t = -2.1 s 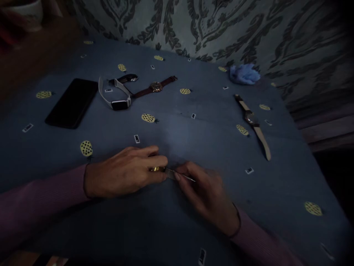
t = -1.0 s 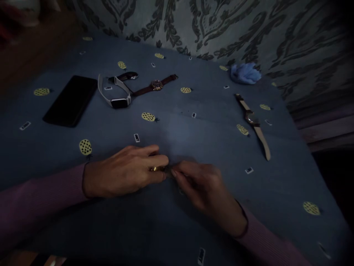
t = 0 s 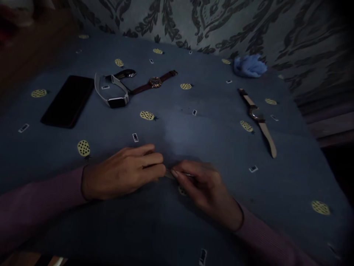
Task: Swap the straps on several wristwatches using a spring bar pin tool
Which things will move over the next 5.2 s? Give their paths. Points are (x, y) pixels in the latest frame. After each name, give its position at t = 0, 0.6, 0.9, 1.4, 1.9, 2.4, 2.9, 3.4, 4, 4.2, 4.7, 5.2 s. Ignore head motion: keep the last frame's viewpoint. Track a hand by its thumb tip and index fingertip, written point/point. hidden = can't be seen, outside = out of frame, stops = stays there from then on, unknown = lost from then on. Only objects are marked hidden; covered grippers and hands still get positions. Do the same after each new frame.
beige watch strap piece: (169, 174) (169, 176) (170, 176) (170, 176) (169, 176) (170, 176) (170, 177) (171, 175) (173, 179) (175, 180) (174, 180) (172, 177)
thin metal spring bar tool: (186, 174) (185, 175) (174, 173) (171, 172) (169, 172) (170, 173) (170, 174) (171, 171) (192, 159) (190, 164) (189, 164) (187, 162)
left hand: (157, 171)/(154, 179) (161, 171)/(154, 179) (160, 172)/(155, 178) (160, 175)/(160, 175) (160, 177)/(161, 177) (159, 177)/(159, 176) (160, 176)/(159, 176) (159, 177)/(159, 175) (158, 176)/(158, 176) (158, 177)/(157, 175) (158, 177)/(156, 175) (159, 177)/(154, 173)
right hand: (175, 170)/(179, 186) (174, 171)/(174, 183) (175, 172)/(180, 188) (175, 171)/(175, 180) (177, 172)/(177, 182) (177, 172)/(178, 185) (175, 173)/(176, 184) (178, 175)/(166, 169) (182, 183)/(181, 175) (179, 186)/(181, 180) (182, 182)/(182, 183) (180, 179)/(182, 181)

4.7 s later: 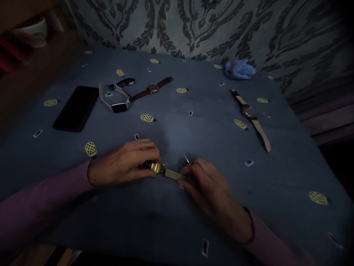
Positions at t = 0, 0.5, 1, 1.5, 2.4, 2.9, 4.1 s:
gold wristwatch: (157, 168) (156, 168) (155, 167) (153, 167) (152, 166) (154, 160) (157, 162)
beige watch strap piece: (174, 175) (173, 173) (172, 172) (171, 174) (173, 171) (177, 162) (174, 164)
thin metal spring bar tool: (188, 160) (185, 158) (184, 157) (183, 162) (190, 166) hidden (194, 166)
left hand: (159, 172)/(157, 170) (160, 171)/(155, 169) (156, 173)/(162, 163) (158, 176)/(157, 168) (154, 175)/(156, 168) (158, 169)/(160, 160) (161, 170)/(164, 158)
right hand: (181, 176)/(182, 178) (180, 173)/(181, 176) (179, 174)/(180, 176) (176, 175)/(177, 176) (174, 168)/(179, 176) (178, 162)/(182, 165) (175, 163)/(174, 168)

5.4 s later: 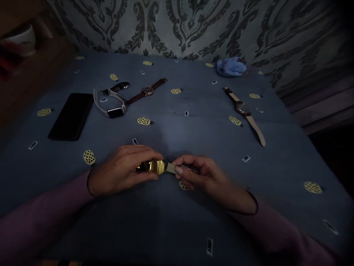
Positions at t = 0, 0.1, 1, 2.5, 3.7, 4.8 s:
gold wristwatch: (157, 167) (157, 167) (157, 166) (155, 167) (144, 161) (135, 163)
beige watch strap piece: (172, 168) (172, 168) (170, 169) (171, 168) (173, 168) (190, 167)
thin metal spring bar tool: (191, 169) (191, 168) (191, 168) (179, 156) (178, 159) (207, 171)
left hand: (161, 176)/(163, 163) (161, 176)/(163, 163) (161, 175)/(163, 162) (157, 171)/(155, 165) (155, 170)/(156, 172) (187, 166)/(183, 176)
right hand: (173, 168)/(173, 173) (173, 168)/(172, 173) (169, 167)/(170, 174) (175, 166)/(173, 169) (177, 170)/(174, 170) (192, 167)/(186, 168)

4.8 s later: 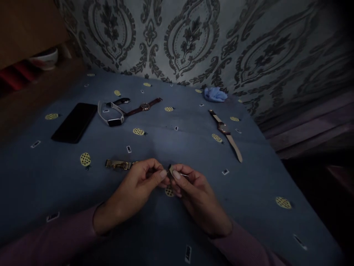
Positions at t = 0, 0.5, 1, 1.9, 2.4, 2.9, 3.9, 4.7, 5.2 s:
gold wristwatch: (127, 166) (127, 166) (127, 166) (127, 166) (138, 167) (139, 168) (150, 171) stops
beige watch strap piece: (171, 171) (170, 172) (169, 173) (169, 173) (167, 172) (163, 170) (162, 177) (160, 179) (160, 179)
thin metal spring bar tool: (184, 175) (184, 177) (182, 177) hidden hidden hidden (179, 175) (176, 178) (175, 177)
left hand: (169, 170)/(166, 179) (170, 169)/(166, 178) (168, 168)/(165, 178) (165, 164)/(164, 177) (144, 172)/(141, 163) (137, 172)/(138, 168) (149, 179)/(153, 170) (151, 180)/(155, 172) (150, 180)/(155, 172)
right hand: (172, 171)/(169, 173) (170, 172)/(168, 173) (169, 172)/(167, 173) (167, 173)/(166, 173) (167, 172)/(166, 173) (162, 169)/(164, 171) (162, 176)/(164, 180) (159, 178)/(163, 181) (158, 178)/(162, 181)

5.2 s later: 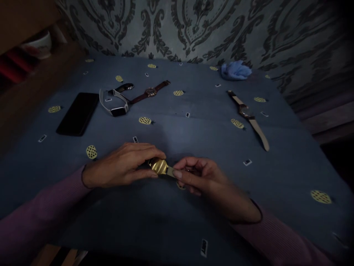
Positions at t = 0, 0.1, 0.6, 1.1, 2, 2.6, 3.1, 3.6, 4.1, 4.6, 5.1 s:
gold wristwatch: (159, 166) (159, 166) (158, 164) (157, 164) (153, 168) (153, 168) (153, 168) (155, 163) (131, 159) stops
beige watch strap piece: (171, 172) (170, 171) (169, 169) (168, 169) (166, 173) (174, 173) (174, 173) (171, 173) (175, 176) (192, 183) (190, 186)
thin metal spring bar tool: (190, 170) (189, 169) (186, 166) (186, 166) (187, 173) (177, 165) (180, 164) stops
left hand: (161, 174)/(165, 165) (161, 174)/(165, 165) (160, 172)/(165, 163) (159, 173)/(164, 162) (154, 171)/(156, 167) (153, 172)/(156, 165) (154, 171)/(155, 166) (152, 166)/(154, 171) (162, 169)/(158, 178) (171, 170)/(169, 178) (175, 171)/(172, 178)
right hand: (170, 172)/(174, 174) (169, 171)/(173, 173) (169, 169)/(172, 169) (162, 171)/(173, 171) (169, 170)/(171, 178) (182, 162)/(172, 157) (185, 165)/(177, 163) (178, 171)/(178, 169) (177, 175)/(179, 180) (186, 173)/(181, 184) (183, 174)/(173, 179)

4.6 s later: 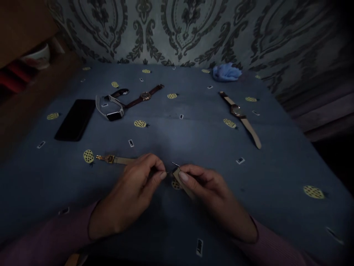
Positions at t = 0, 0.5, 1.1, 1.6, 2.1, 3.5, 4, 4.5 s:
gold wristwatch: (126, 161) (126, 161) (126, 161) (126, 161) (144, 165) (143, 171) (143, 172) (142, 174)
beige watch strap piece: (182, 182) (180, 184) (177, 184) (180, 184) (176, 184) (155, 177) stops
left hand: (163, 170)/(162, 178) (167, 171)/(165, 178) (167, 170)/(164, 178) (167, 166)/(166, 179) (144, 171)/(147, 159) (144, 172)/(148, 170) (145, 172)/(147, 171) (144, 174)/(149, 177)
right hand: (177, 173)/(173, 183) (174, 173)/(166, 179) (172, 175)/(166, 181) (171, 174)/(165, 180) (166, 172)/(168, 183) (153, 176)/(161, 180) (152, 178)/(161, 181) (150, 181)/(161, 180)

